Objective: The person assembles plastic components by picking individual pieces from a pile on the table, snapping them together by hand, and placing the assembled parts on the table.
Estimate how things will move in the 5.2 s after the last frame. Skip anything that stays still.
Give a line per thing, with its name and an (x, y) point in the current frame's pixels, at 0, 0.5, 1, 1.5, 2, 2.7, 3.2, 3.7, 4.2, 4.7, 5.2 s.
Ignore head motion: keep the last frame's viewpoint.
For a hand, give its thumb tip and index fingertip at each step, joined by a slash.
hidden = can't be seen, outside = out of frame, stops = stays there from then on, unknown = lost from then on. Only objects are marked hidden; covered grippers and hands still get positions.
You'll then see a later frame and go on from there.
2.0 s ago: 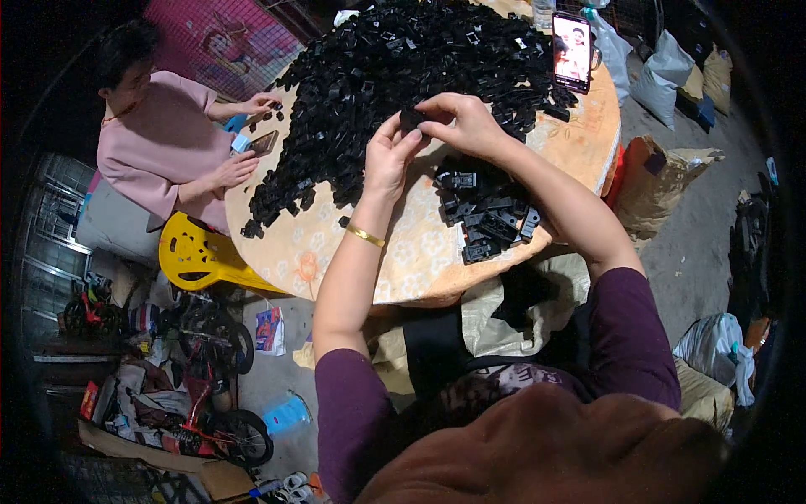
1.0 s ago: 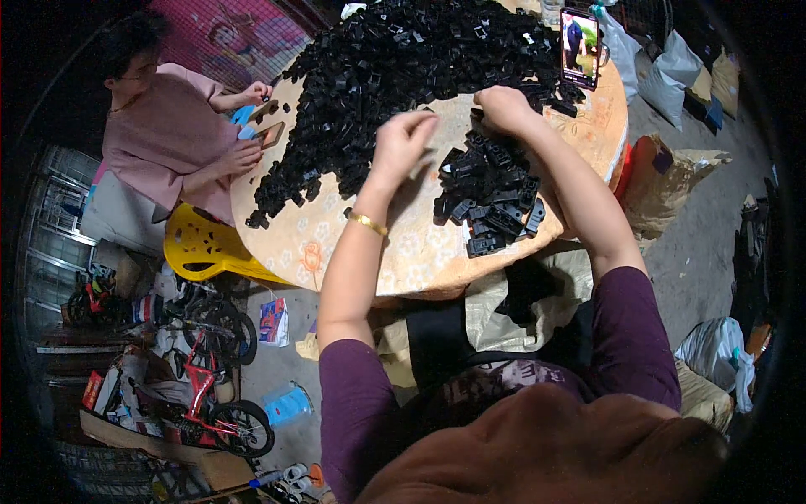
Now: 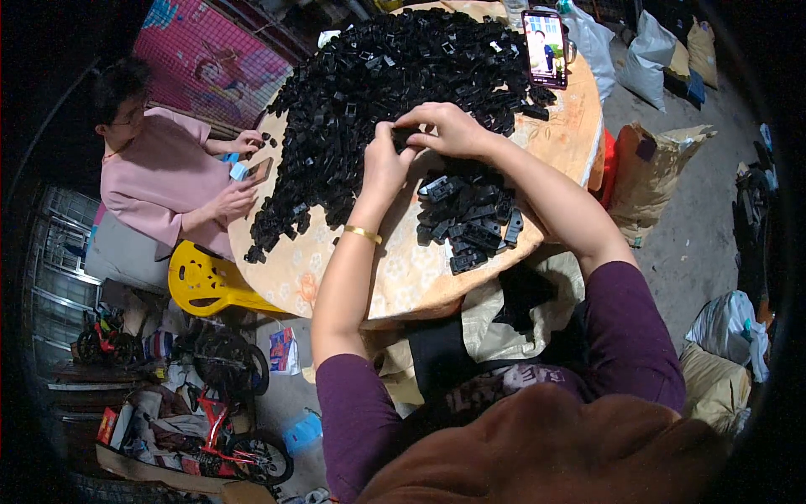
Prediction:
black plastic buckle: (403, 136) (394, 138) (384, 151) hidden hidden hidden hidden hidden hidden hidden hidden
black plastic buckle: hidden hidden hidden hidden (396, 140) (377, 145) (449, 190) hidden hidden hidden hidden
black plastic buckle: hidden hidden hidden hidden hidden hidden hidden (435, 113) (407, 121) (397, 151) (397, 159)
left hand: (417, 143)/(398, 129) (395, 134)/(404, 131) (398, 142)/(394, 131) (376, 136)/(380, 133) (404, 152)/(392, 140) (386, 130)/(383, 124) (460, 197)/(460, 174) (423, 121)/(429, 107) (411, 128)/(405, 114) (388, 149)/(399, 139) (382, 149)/(395, 152)
right hand: (413, 137)/(398, 120) (406, 141)/(394, 116) (474, 104)/(479, 89) (456, 87)/(455, 73) (408, 134)/(398, 119) (403, 143)/(395, 126) (465, 120)/(469, 108) (447, 120)/(445, 106) (418, 122)/(417, 112) (413, 150)/(394, 137) (414, 153)/(396, 144)

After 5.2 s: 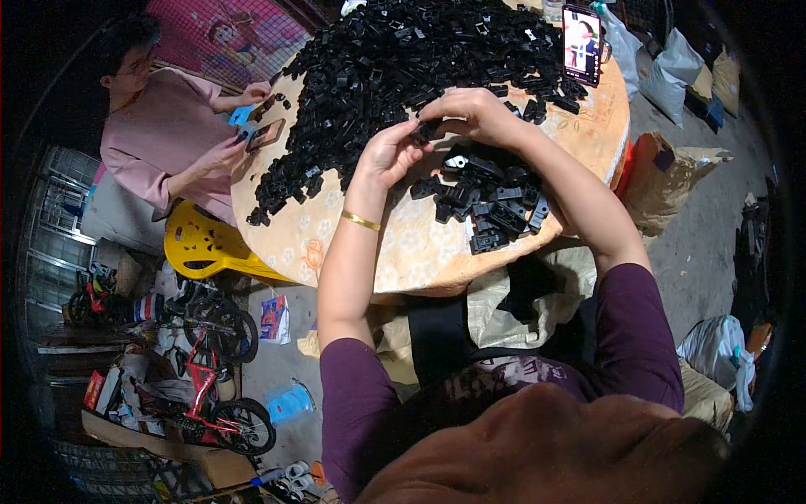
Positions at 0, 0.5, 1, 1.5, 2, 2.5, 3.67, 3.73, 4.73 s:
bunch of assembled black buckles: (494, 205) (494, 205) (485, 200) (535, 258) hidden hidden hidden hidden hidden
left hand: (409, 118)/(422, 123) (430, 122)/(432, 116) (473, 214)/(439, 161) (527, 285)/(528, 235) (521, 258)/(523, 222) (499, 138)/(493, 125) (505, 312)/(503, 297) (499, 306)/(496, 289) (479, 299)/(475, 272)
right hand: (443, 125)/(427, 114) (436, 130)/(421, 112) (498, 222)/(486, 162) (534, 277)/(534, 241) (564, 252)/(567, 232) (491, 193)/(500, 137) (554, 251)/(558, 240) (546, 249)/(550, 239) (536, 298)/(537, 284)

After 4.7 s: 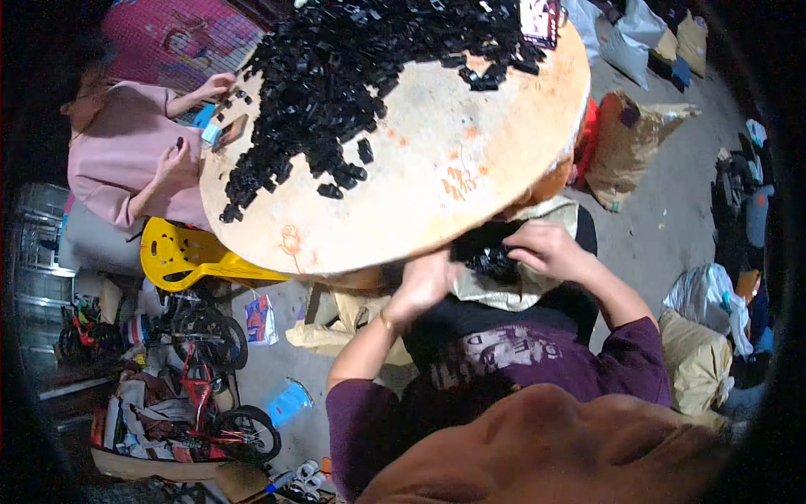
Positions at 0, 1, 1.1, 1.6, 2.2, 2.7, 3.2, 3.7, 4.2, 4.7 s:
heap of black plastic pieces: (353, 53) (368, 45) (369, 45) (375, 63) (375, 62) (369, 65) (352, 72) stops
left hand: (460, 266)/(452, 240) (319, 9)/(309, 18) (331, 5)/(323, 13) (363, 15)/(361, 20) (406, 81)/(399, 54) (491, 132)/(494, 113) (444, 139)/(439, 123) (416, 106)/(412, 92) (374, 91)/(382, 85) (379, 94)/(377, 83)
right hand: (518, 256)/(516, 242) outside (398, 0)/outside (383, 24)/(394, 29) (464, 26)/(462, 19) (471, 74)/(475, 62) (440, 79)/(443, 74) (446, 52)/(443, 35) (429, 53)/(423, 34) (398, 92)/(392, 80)

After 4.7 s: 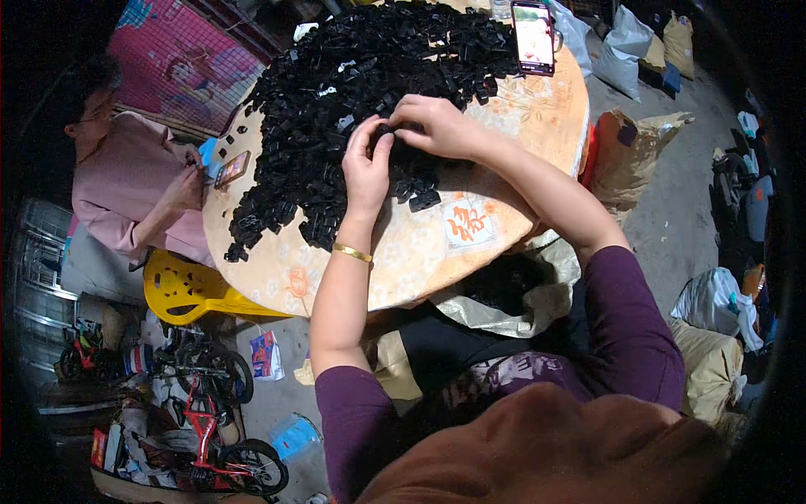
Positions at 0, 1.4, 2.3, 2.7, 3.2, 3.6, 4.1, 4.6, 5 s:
black plastic buckle: (384, 131) (382, 125) (446, 176) (485, 218) stops
black plastic buckle: hidden hidden hidden hidden (408, 154) (382, 136) (382, 132) (382, 141) (383, 131)
left hand: (384, 133)/(382, 121) (387, 138)/(383, 124) (449, 187)/(448, 162) (434, 210)/(420, 185) (414, 159)/(403, 151) (391, 143)/(377, 133) (383, 136)/(384, 124) (361, 136)/(371, 122) (387, 142)/(380, 127)
right hand: (403, 130)/(397, 118) (399, 130)/(388, 105) (430, 91)/(422, 80) (441, 138)/(416, 127) (410, 111)/(414, 87) (399, 141)/(394, 130) (400, 134)/(393, 115) (401, 144)/(389, 127) (401, 141)/(393, 122)

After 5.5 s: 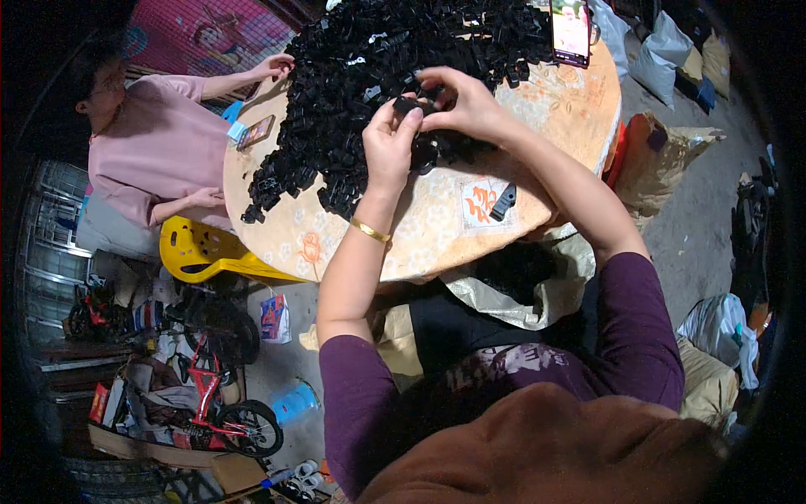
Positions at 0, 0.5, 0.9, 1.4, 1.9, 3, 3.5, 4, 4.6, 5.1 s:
black plastic buckle: (411, 107) (488, 194) stops
black plastic buckle: hidden hidden hidden (420, 104) (408, 103) (462, 152) (483, 210) stops
black plastic buckle: hidden hidden hidden hidden hidden hidden (462, 145) (429, 116) (413, 107) (413, 105)
left hand: (415, 110)/(414, 99) (458, 166)/(452, 146) (449, 155)/(445, 140) (423, 116)/(416, 98) (419, 114)/(417, 102) (467, 157)/(468, 148) (473, 154)/(461, 135) (423, 116)/(426, 104) (416, 114)/(408, 99) (423, 118)/(410, 93)
right hand: (425, 118)/(420, 84) (472, 90)/(457, 75) (462, 84)/(442, 61) (424, 108)/(418, 91) (424, 106)/(417, 94) (465, 68)/(481, 73) (476, 142)/(477, 121) (446, 82)/(434, 64) (429, 118)/(417, 94) (436, 96)/(423, 69)

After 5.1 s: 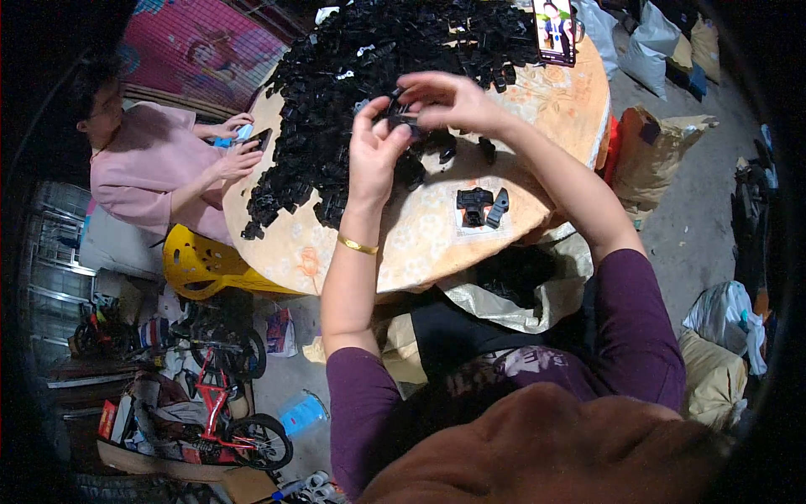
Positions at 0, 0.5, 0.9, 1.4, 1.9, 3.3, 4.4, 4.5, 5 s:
black plastic buckle: (401, 116) (463, 188) stops
black plastic buckle: hidden hidden hidden (420, 115) (414, 118) (478, 188) stops
black plastic buckle: hidden hidden hidden hidden hidden hidden (408, 107) (407, 107) (398, 131)
left hand: (412, 128)/(399, 103) (460, 148)/(451, 138) (452, 152)/(449, 136) (429, 133)/(427, 117) (407, 121)/(396, 102) (424, 137)/(419, 123) (399, 118)/(399, 101) (396, 118)/(395, 101) (384, 115)/(399, 109)
right hand: (424, 105)/(410, 79) (480, 99)/(458, 88) (450, 95)/(433, 85) (432, 110)/(426, 104) (427, 111)/(423, 107) (462, 127)/(447, 116) (418, 108)/(420, 94) (418, 108)/(421, 94) (418, 131)/(406, 114)

